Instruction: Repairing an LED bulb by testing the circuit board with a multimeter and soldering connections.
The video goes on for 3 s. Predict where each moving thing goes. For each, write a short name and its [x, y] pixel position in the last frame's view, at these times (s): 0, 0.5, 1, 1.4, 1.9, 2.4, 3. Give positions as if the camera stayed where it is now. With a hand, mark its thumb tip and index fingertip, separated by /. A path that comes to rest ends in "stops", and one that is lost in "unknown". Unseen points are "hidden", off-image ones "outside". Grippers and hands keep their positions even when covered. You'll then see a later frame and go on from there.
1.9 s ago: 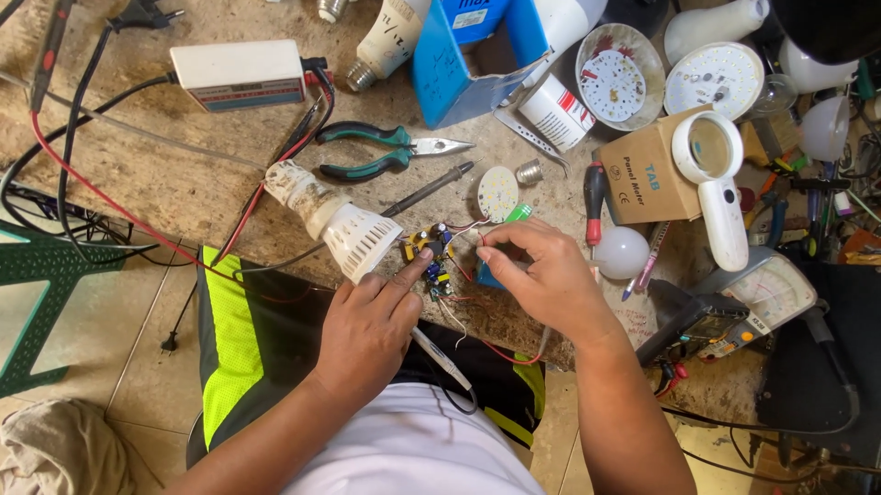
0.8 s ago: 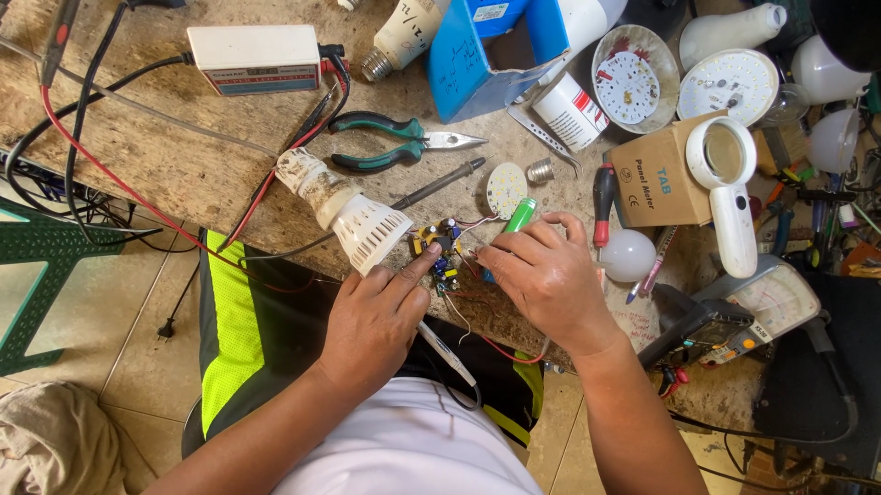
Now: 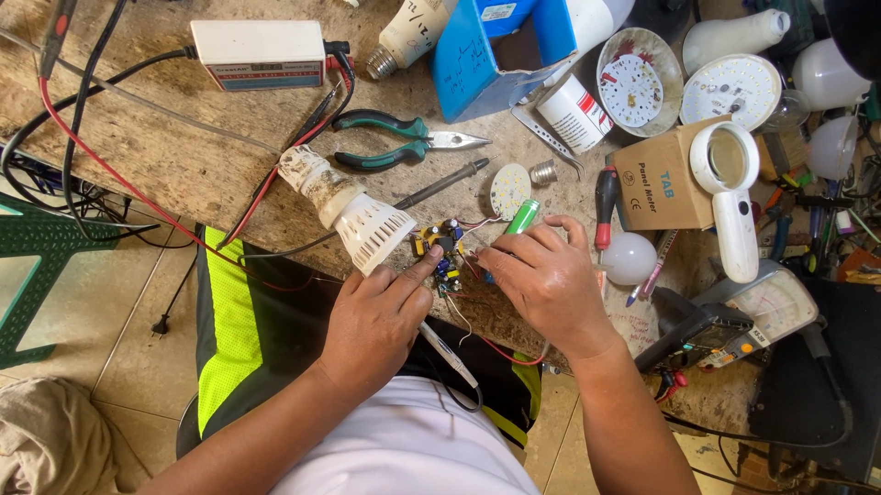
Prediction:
grey test probe with black lead: [446, 352] [446, 353] [445, 354] [440, 363] [477, 435] [613, 321] [632, 308]
small connector with short wires: [471, 254] [470, 254] [510, 237] [537, 226] [543, 236] stops
left hand: [424, 299]/[419, 303] [427, 299]/[418, 303] [428, 297]/[420, 301] [402, 304]/[408, 318] [432, 399]/[439, 387] outside outside
right hand: [486, 259]/[485, 257] [484, 259]/[484, 256] [502, 246]/[498, 246] [548, 241]/[550, 234] [453, 442]/[445, 406] [598, 347]/[591, 326] [601, 329]/[605, 318]

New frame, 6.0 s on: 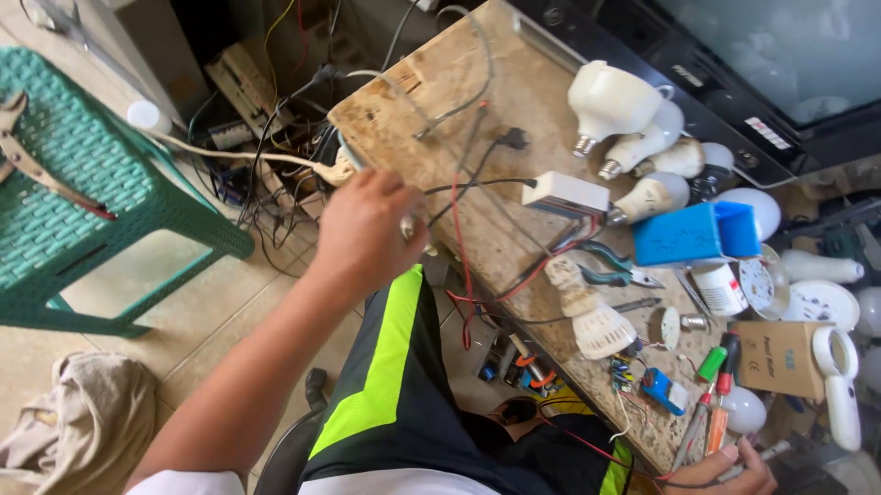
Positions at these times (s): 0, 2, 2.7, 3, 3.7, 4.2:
grey test probe with black lead: [754, 462] [736, 455] [749, 454] [759, 463] [678, 405] [668, 393]
black power plug with cord: hidden hidden [377, 291] [385, 291] [529, 394] [571, 373]
right hand: [736, 448]/[739, 449] [689, 450]/[714, 453] [694, 454]/[719, 461] [697, 456]/[727, 465] [619, 399]/[646, 416] [604, 399]/[637, 416]

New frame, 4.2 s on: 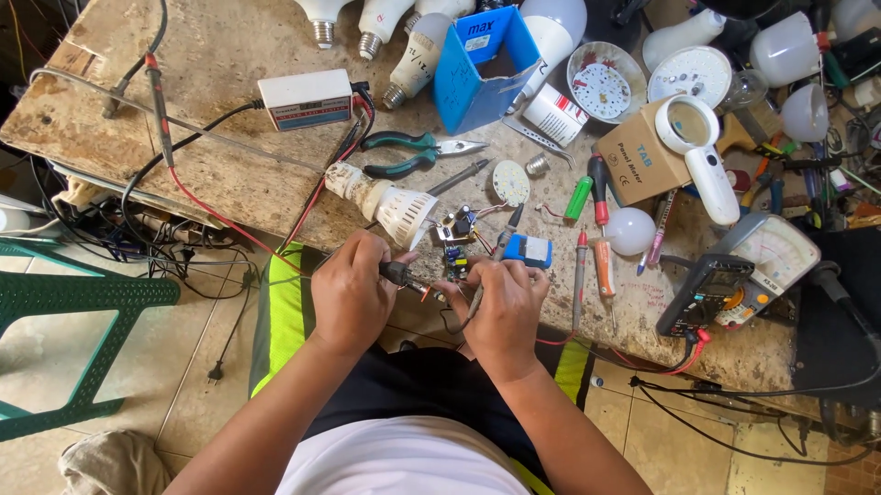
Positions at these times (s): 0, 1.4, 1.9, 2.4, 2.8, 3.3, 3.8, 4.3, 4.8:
grey test probe with black lead: [500, 249] [635, 282] [646, 273] [644, 279] [652, 271] stops
black power plug with cord: [396, 274] [291, 291] [195, 285] [170, 265] [184, 231] stops
left hand: [410, 254]/[379, 266] [297, 298]/[287, 287] [195, 295]/[183, 291] [186, 248]/[177, 243] [190, 237]/[183, 236] [196, 229]/[186, 231] [190, 231]/[183, 232] [185, 237]/[178, 238] [191, 227]/[184, 236]
right hand: [440, 284]/[473, 285] [589, 284]/[595, 284] [613, 271]/[613, 273] [617, 276]/[620, 274] [617, 279]/[616, 274] stops

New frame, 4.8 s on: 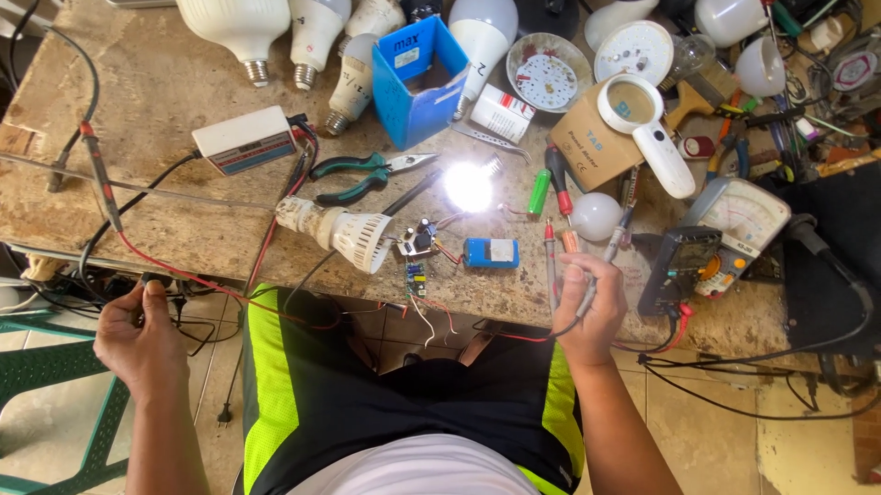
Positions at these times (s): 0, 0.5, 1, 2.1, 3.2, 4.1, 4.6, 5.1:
grey test probe with black lead: [607, 257] [595, 278] [637, 311] [506, 225] [499, 227] [502, 228] [485, 224] [484, 220]
grey test probe with red lead: [551, 265] [551, 265] [546, 304] [395, 277] [410, 260] [417, 269] [413, 274] [405, 281]
left hand: [155, 282]/[150, 292] [149, 286]/[144, 290] [340, 334]/[315, 346] [403, 266]/[402, 255] [417, 256]/[417, 241] [423, 263]/[421, 248] [422, 270]/[425, 250] [424, 269]/[428, 251]
right hand: [576, 271]/[573, 260] [565, 292]/[570, 281] [557, 355]/[594, 344] [479, 223]/[479, 226] [478, 222]/[477, 227] [480, 223]/[477, 227] [462, 220]/[461, 227] [461, 211]/[461, 219]

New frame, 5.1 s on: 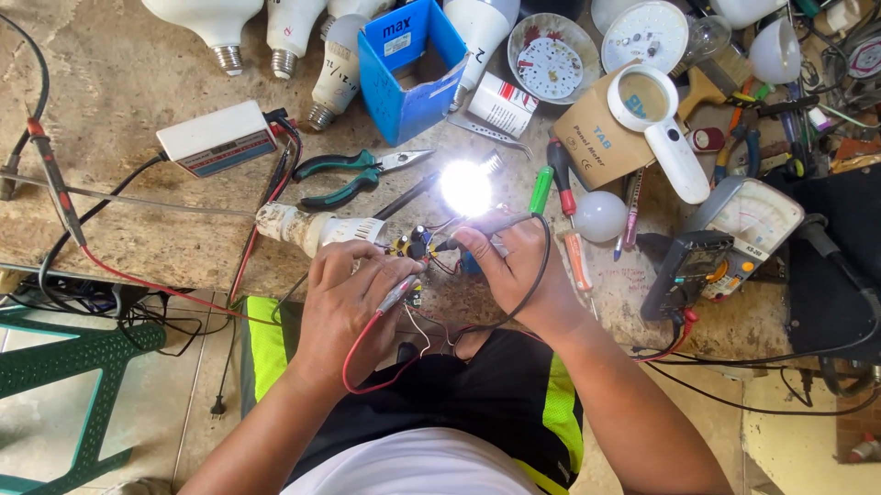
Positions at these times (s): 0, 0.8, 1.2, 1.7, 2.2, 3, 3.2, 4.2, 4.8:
grey test probe with black lead: [482, 235] [484, 230] [490, 238] [490, 231] [487, 227] [474, 235] [478, 231] [467, 216] [489, 239]
grey test probe with red lead: [396, 294] [399, 293] [399, 296] [398, 300] [397, 300] [401, 292] [398, 292] [404, 266] [423, 264]
left hand: [417, 286]/[421, 266] [413, 285]/[421, 265] [407, 285]/[422, 264] [404, 286]/[425, 261] [403, 283]/[420, 264] [423, 284]/[428, 261] [420, 285]/[430, 268] [426, 275]/[431, 264] [442, 271]/[435, 268]
right hand: [457, 227]/[456, 233] [468, 227]/[460, 232] [470, 248]/[458, 242] [469, 238]/[457, 238] [466, 234]/[457, 234] [469, 235]/[452, 246] [473, 238]/[469, 253] [450, 247]/[448, 250] [474, 251]/[461, 251]

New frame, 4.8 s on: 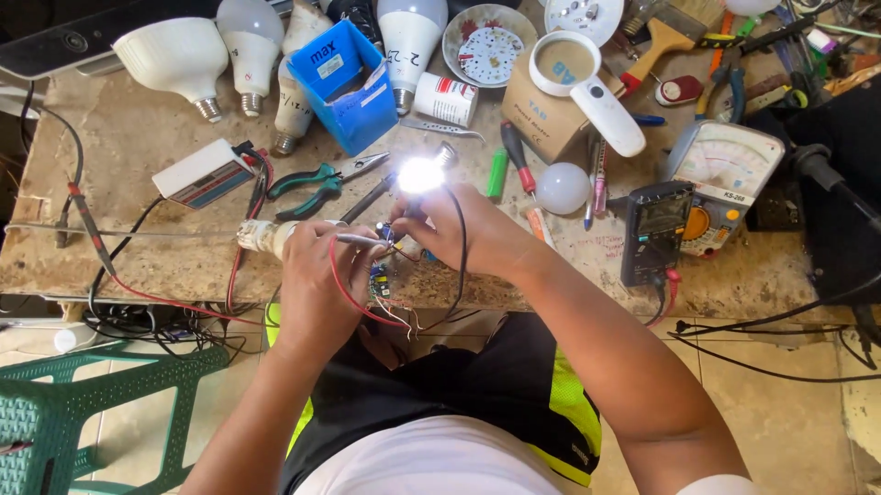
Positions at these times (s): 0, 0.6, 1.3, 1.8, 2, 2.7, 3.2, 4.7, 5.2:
grey test probe with black lead: [416, 209] [403, 196] [414, 200] [693, 284] [685, 278] [655, 267] [677, 276] [413, 254] [415, 253]
grey test probe with red lead: [361, 241] [365, 239] [367, 241] [363, 245] [359, 242] [357, 240] [355, 242] [349, 260] [343, 259]
black digital multimeter: [655, 232] [655, 232] [655, 232] [654, 233] [643, 235] [638, 237] [644, 236] [573, 209] [573, 209]
left hand: [381, 245]/[373, 243] [366, 251]/[373, 251] [373, 253]/[381, 242] [376, 257]/[383, 248] [371, 254]/[380, 243] [375, 251]/[380, 242] [375, 254]/[377, 241] [346, 257]/[359, 238] [361, 248]/[359, 238]
right hand: [399, 221]/[395, 225] [390, 219]/[393, 224] [399, 219]/[403, 226] [628, 264]/[694, 259] [615, 269]/[672, 271] [649, 272]/[637, 280] [636, 256]/[653, 281] [407, 244]/[401, 254] [403, 245]/[404, 245]

